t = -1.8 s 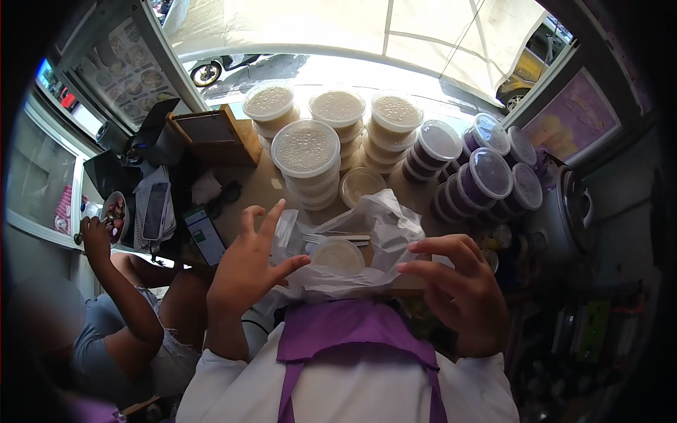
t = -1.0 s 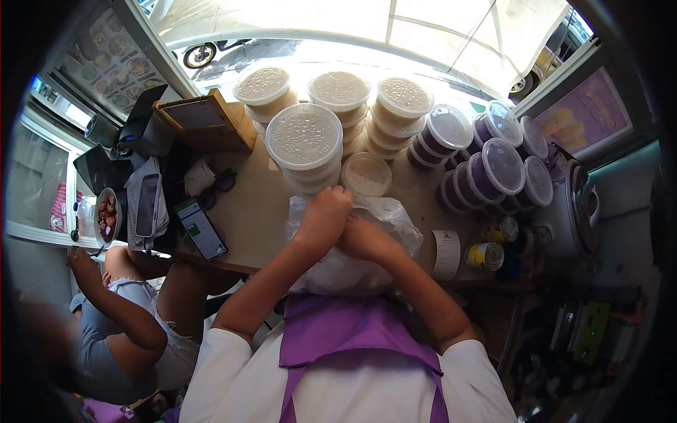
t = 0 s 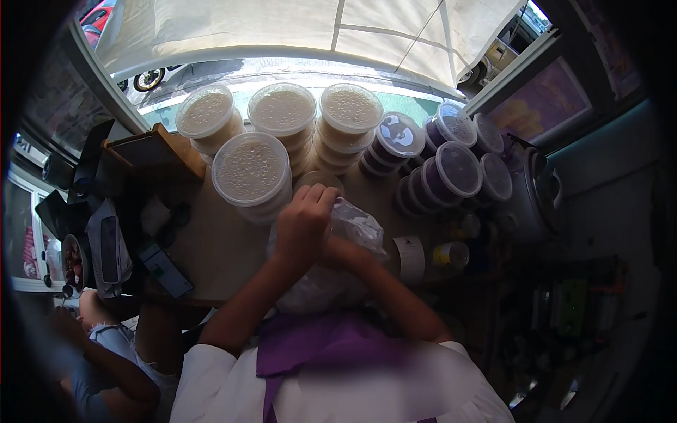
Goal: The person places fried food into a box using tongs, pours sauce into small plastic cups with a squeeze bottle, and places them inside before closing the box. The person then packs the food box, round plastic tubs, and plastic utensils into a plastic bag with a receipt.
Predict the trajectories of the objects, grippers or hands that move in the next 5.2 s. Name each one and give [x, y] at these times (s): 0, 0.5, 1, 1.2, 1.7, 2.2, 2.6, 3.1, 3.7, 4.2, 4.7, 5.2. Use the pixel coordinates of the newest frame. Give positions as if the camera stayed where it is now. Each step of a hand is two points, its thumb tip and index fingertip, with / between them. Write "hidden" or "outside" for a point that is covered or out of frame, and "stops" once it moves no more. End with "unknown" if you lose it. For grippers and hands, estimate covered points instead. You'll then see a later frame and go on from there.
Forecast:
white plastic bag with food: [330, 259] [313, 282] [322, 292] [342, 319] [325, 324] [331, 311] [320, 293] [307, 291] [334, 294] [315, 302] [316, 280] [304, 266]
left hand: [320, 213]/[335, 196] [207, 295]/[212, 256] [219, 309]/[219, 289] [226, 349]/[232, 344] [355, 286]/[388, 258] [327, 297]/[345, 270] [304, 267]/[317, 257] [291, 255]/[286, 241] [323, 296]/[320, 275] [313, 281]/[316, 243] [300, 285]/[295, 282] [300, 280]/[302, 264]
right hand: [303, 251]/[308, 253] [435, 283]/[428, 268] [428, 247]/[446, 238] [435, 264]/[420, 248] [321, 277]/[321, 259] [348, 279]/[347, 295] [347, 251]/[318, 260] [338, 295]/[303, 229] [360, 192]/[305, 217] [331, 333]/[289, 294] [386, 255]/[350, 219] [330, 245]/[327, 255]

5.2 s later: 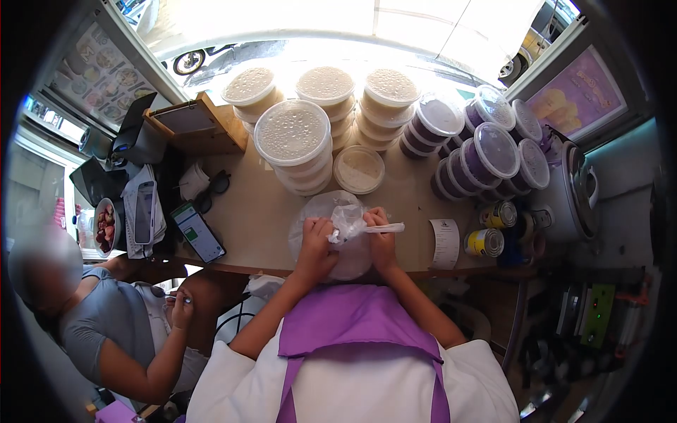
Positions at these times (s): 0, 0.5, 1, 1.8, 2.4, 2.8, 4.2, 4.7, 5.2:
white plastic bag with food: [338, 235] [352, 243] [347, 244] [362, 249] [345, 240] [338, 249] [343, 238] stops
white paper receipt: [444, 243] [444, 243] [444, 243] [444, 243] [444, 243] [444, 243] [449, 245] [451, 247] [478, 244]
piece of clear tape: hidden hidden hidden hidden hidden hidden hidden [535, 266] [514, 286]
left hand: [333, 249]/[336, 232] [307, 231]/[319, 248] [315, 232]/[313, 231] [396, 232]/[396, 240] [344, 276]/[348, 261] [353, 232]/[363, 226] [445, 230]/[435, 225] [452, 231]/[445, 227] [473, 241]/[476, 224]
right hand: [366, 216]/[362, 227] [408, 216]/[389, 221] [429, 213]/[417, 221] [344, 260]/[345, 243] [374, 234]/[365, 244] [359, 256]/[350, 251] [526, 249]/[523, 252] [533, 272]/[529, 279] [512, 287]/[511, 292]

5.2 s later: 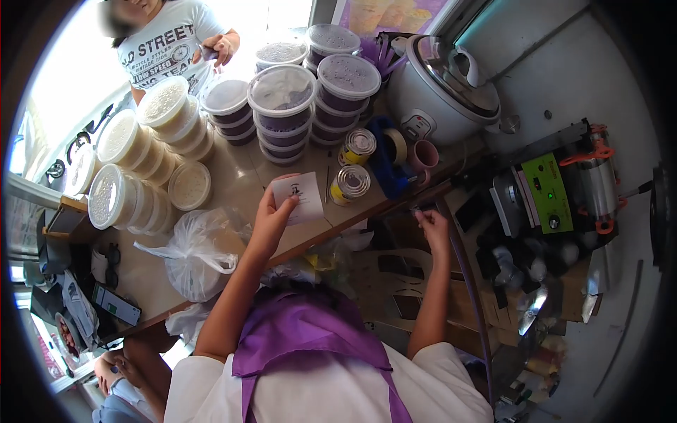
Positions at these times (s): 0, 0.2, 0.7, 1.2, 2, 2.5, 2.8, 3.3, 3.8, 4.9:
white plastic bag with food: [204, 254] [204, 254] [204, 254] [204, 254] [204, 254] [170, 265] [140, 273] stops
white paper receipt: [298, 198] [321, 259] [261, 323] [175, 319] [184, 297] [145, 292] [116, 298] stops
piece of clear tape: [417, 211] [393, 270] [286, 291] [171, 284] hidden hidden hidden hidden hidden hidden
left hand: [298, 196]/[298, 176] [321, 252]/[336, 232] [281, 312]/[291, 290] [189, 324]/[185, 305] [192, 316]/[189, 302] [173, 347]/[175, 344] [186, 346]/[187, 342] [247, 331]/[249, 328] [263, 265]/[265, 254] [212, 263]/[214, 251]
right hand: [415, 213]/[418, 219] [399, 278]/[407, 274] [290, 299]/[310, 279] [171, 282]/[171, 272] [218, 203]/[227, 192] [187, 265]/[196, 243] [164, 271]/[167, 254] [329, 299]/[334, 297] [336, 316]/[333, 318] [258, 132]/[308, 104]

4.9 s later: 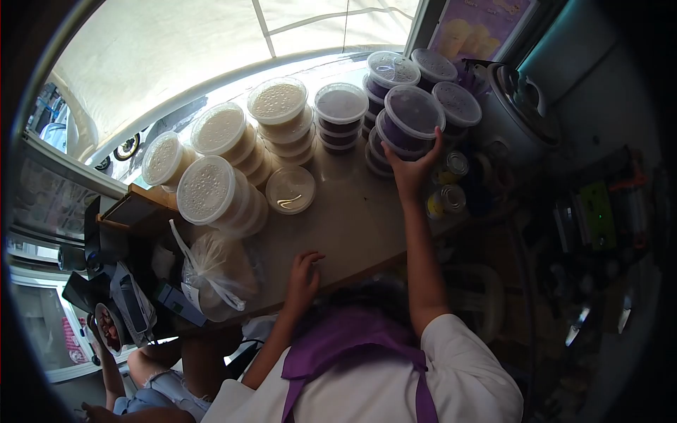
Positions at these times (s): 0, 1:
left hand: [317, 268]/[321, 256] [362, 124]/[324, 111]

